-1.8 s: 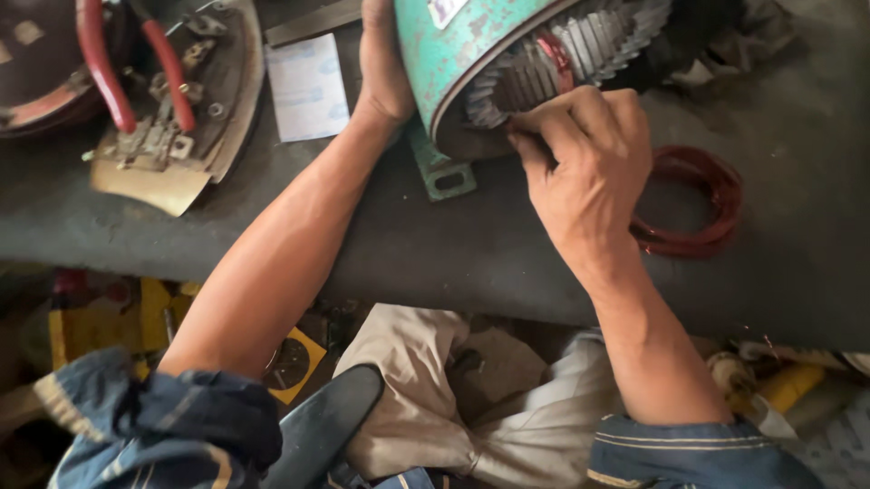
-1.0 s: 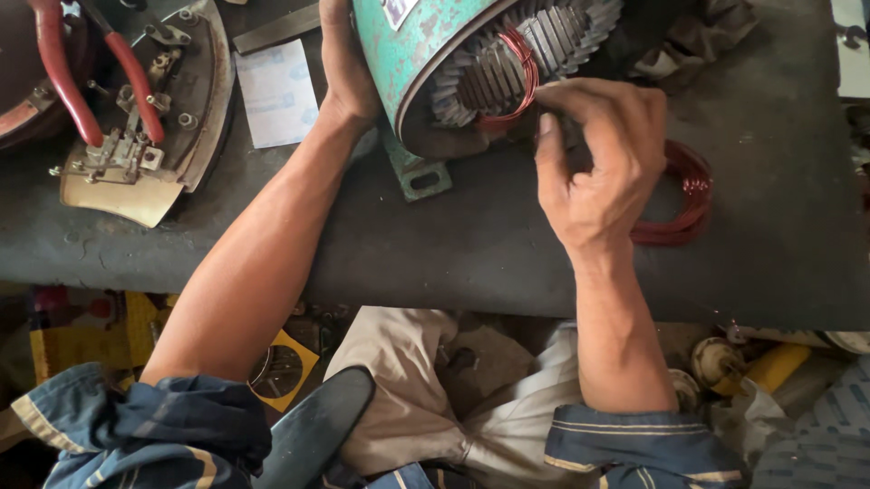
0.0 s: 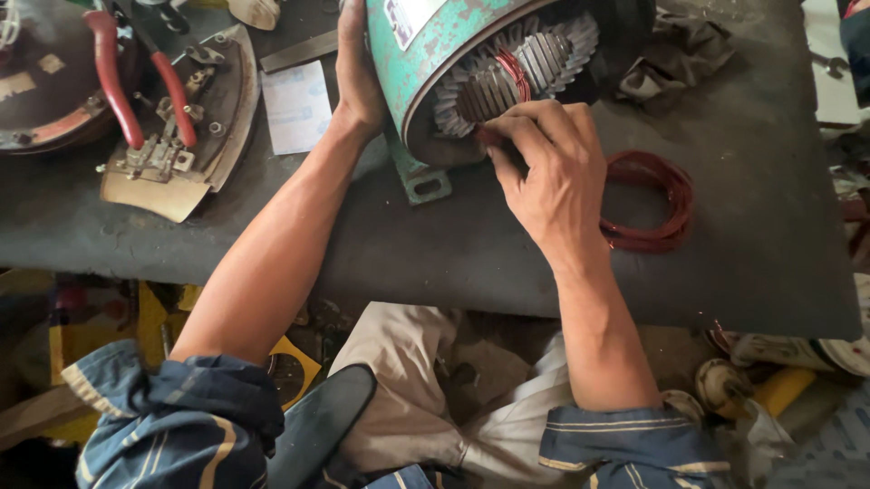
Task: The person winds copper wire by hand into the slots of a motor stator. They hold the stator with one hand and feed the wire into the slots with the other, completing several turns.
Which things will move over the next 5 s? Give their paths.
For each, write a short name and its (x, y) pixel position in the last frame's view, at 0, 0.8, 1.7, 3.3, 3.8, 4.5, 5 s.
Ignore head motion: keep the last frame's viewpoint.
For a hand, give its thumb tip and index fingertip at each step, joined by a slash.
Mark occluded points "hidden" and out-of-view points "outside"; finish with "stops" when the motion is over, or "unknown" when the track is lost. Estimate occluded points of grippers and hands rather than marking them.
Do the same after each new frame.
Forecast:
green motor stator: (500, 54) (530, 52) (505, 55) (500, 54) (489, 56) (484, 67) (456, 58)
small copper wire winding: (514, 87) (507, 94) (501, 99) (486, 87) (484, 84) (495, 120) (491, 104)
left hand: (346, 5)/(408, 5) (484, 105)/(400, 17) (442, 75)/outside unknown
right hand: (490, 147)/(490, 127) (526, 133)/(528, 121) (584, 104)/(658, 42) (588, 111)/(630, 44) (571, 121)/(627, 45) (570, 121)/(621, 42) (480, 170)/(487, 150)

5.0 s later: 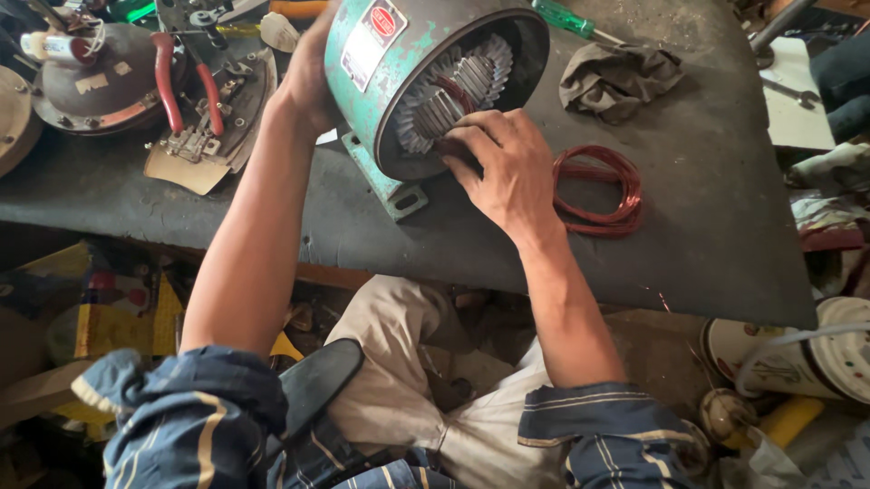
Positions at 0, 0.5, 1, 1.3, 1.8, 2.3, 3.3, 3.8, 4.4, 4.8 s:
green motor stator: (435, 71) (443, 63) (446, 69) (445, 71) (436, 78) (436, 80) (451, 95) (432, 94) stops
small copper wire winding: (455, 101) (456, 100) (457, 100) (458, 100) (460, 102) (460, 102) (474, 137) (460, 133) stops
left hand: (343, 1)/(389, 19) (421, 103)/(433, 90) (407, 123)/(427, 98) (407, 119)/(423, 81) (401, 83)/(415, 59) (395, 90)/(409, 66) (399, 130)/(413, 102) (390, 127)/(402, 100) (381, 107)/(393, 84) (380, 111)/(390, 90)
right hand: (450, 156)/(453, 137) (450, 157)/(449, 136) (448, 156)/(449, 139) (445, 152)/(445, 138) (446, 159)/(447, 141) (445, 158)/(448, 146) (499, 165)/(504, 145) (514, 179)/(514, 158) (523, 142)/(524, 128) (565, 172)/(562, 148)

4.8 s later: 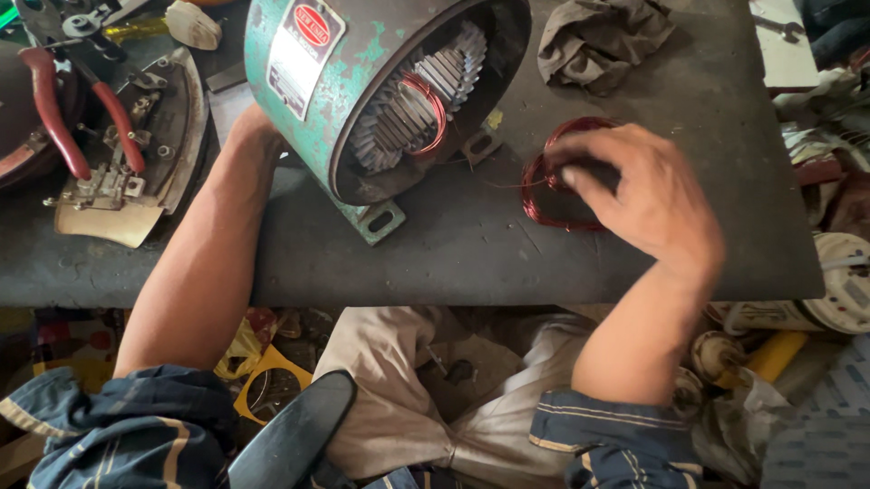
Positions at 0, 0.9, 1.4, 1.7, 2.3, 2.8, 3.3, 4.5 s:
green motor stator: (386, 75) (371, 79) (375, 77) (377, 77) (388, 75) (394, 79) (399, 80) (406, 72)
small copper wire winding: (427, 117) (417, 116) (418, 115) (418, 114) (428, 108) (432, 104) (432, 106) (429, 96)
left hand: (335, 104)/(343, 77) (324, 99)/(331, 69) (327, 99)/(333, 67) (325, 101)/(333, 69) (344, 119)/(354, 76) (349, 132)/(363, 92) (349, 127)/(361, 91) (352, 120)/(367, 83)
right hand: (561, 168)/(555, 141) (554, 198)/(558, 178) (536, 238)/(530, 228) (471, 309)/(457, 299) (424, 167)/(423, 137) (421, 166)/(425, 151) (415, 167)/(423, 158) (418, 163)/(433, 148)

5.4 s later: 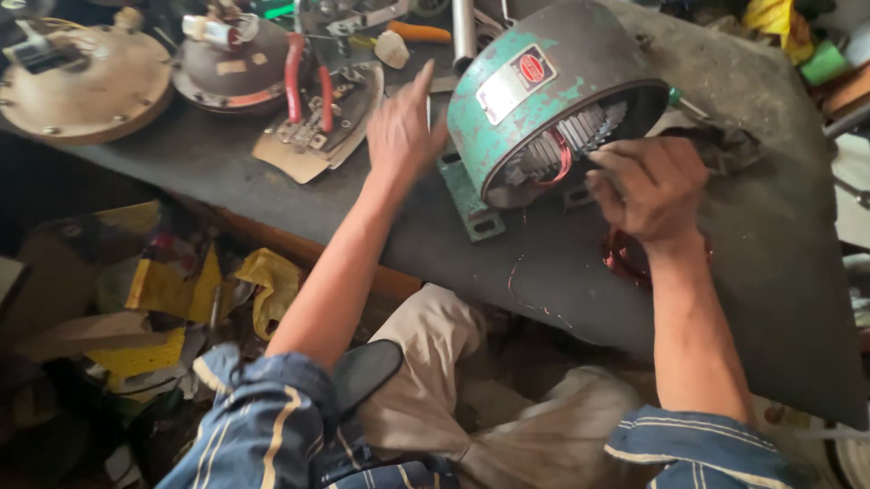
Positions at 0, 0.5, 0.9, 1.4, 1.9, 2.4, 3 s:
white insulation paper sheet: (424, 114) (399, 127) (403, 116) (403, 99) (404, 83) (422, 44) (410, 45)
left hand: (450, 114)/(425, 66) (435, 171)/(421, 120) (430, 133)/(431, 99) (433, 81)/(425, 76) (433, 62)/(416, 42) (454, 5)/outside (432, 16)/outside
right hand: (589, 164)/(598, 156) (673, 166)/(674, 165) (695, 179)/(692, 176) (707, 177)/(701, 177) (702, 174)/(693, 174) (697, 172)/(690, 171) (680, 176)/(675, 173)

